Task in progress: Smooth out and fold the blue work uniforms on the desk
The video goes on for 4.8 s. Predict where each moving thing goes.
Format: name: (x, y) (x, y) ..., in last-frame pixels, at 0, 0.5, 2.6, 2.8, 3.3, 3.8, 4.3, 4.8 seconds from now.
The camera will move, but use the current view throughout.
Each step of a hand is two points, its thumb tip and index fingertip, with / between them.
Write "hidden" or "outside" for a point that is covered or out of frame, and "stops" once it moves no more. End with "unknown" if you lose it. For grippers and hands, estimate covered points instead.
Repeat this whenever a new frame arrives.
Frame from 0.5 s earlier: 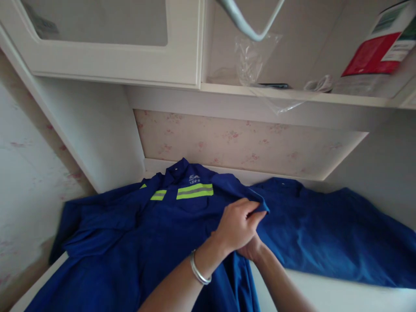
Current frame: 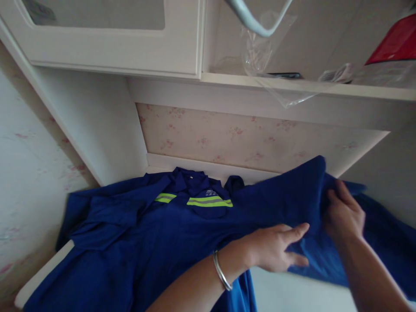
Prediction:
blue work jacket with reflective stripes: (179, 247) (183, 245) (188, 228) (195, 236) (200, 238) (201, 241) (199, 234) (202, 231)
left hand: (307, 262)/(305, 228) (137, 223)/(138, 208) (150, 248)/(158, 239) (167, 222)/(169, 208) (171, 230)/(171, 214) (173, 226)/(172, 215) (147, 250)/(155, 237) (161, 237)/(164, 229)
right hand: (326, 192)/(335, 186) (271, 230)/(273, 215) (212, 239)/(200, 232) (223, 285)/(215, 251) (353, 234)/(334, 228) (356, 199)/(352, 191) (252, 206)/(247, 198) (228, 179)/(230, 178)

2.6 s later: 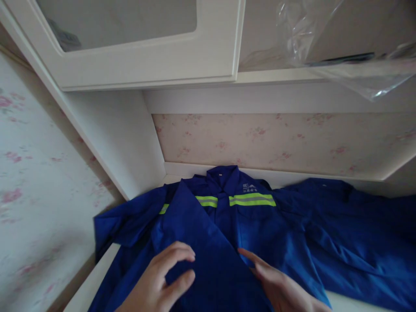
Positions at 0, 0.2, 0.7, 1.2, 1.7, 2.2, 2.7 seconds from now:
blue work jacket with reflective stripes: (224, 247) (230, 254) (230, 252) (234, 257) (241, 257) (233, 245) (238, 245)
left hand: (190, 276)/(194, 262) (197, 238)/(196, 222) (200, 245)/(197, 226) (202, 241)/(198, 227) (181, 272)/(185, 253) (194, 256)/(194, 245) (192, 238)/(195, 229)
right hand: (256, 262)/(236, 250) outside/(256, 272) outside/(406, 241) outside (304, 222)/(292, 211) (253, 184)/(255, 183) (260, 184)/(261, 184)

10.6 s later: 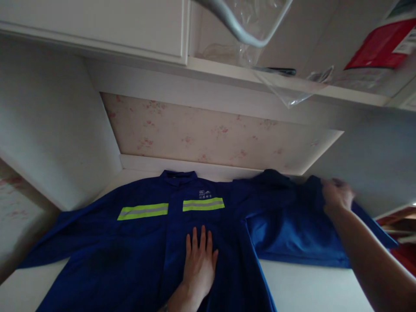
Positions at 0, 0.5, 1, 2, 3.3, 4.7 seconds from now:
blue work jacket with reflective stripes: hidden (164, 247) (170, 248) (196, 245) (200, 255) (192, 255)
left hand: (214, 249)/(211, 232) (207, 264)/(208, 244) (210, 266)/(212, 247) (144, 240)/(144, 228) (167, 230)/(171, 224) (154, 220)/(150, 208)

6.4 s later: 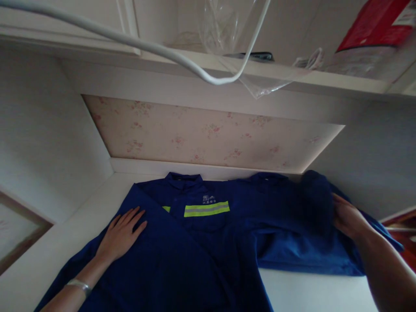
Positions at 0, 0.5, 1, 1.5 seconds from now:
blue work jacket with reflective stripes: (182, 251) (178, 252) (173, 261) (157, 292)
left hand: (144, 224)/(143, 211) (145, 223)/(144, 211) (145, 223)/(144, 211) (95, 250)/(125, 234)
right hand: (325, 192)/(313, 192) (271, 192)/(272, 190) unknown

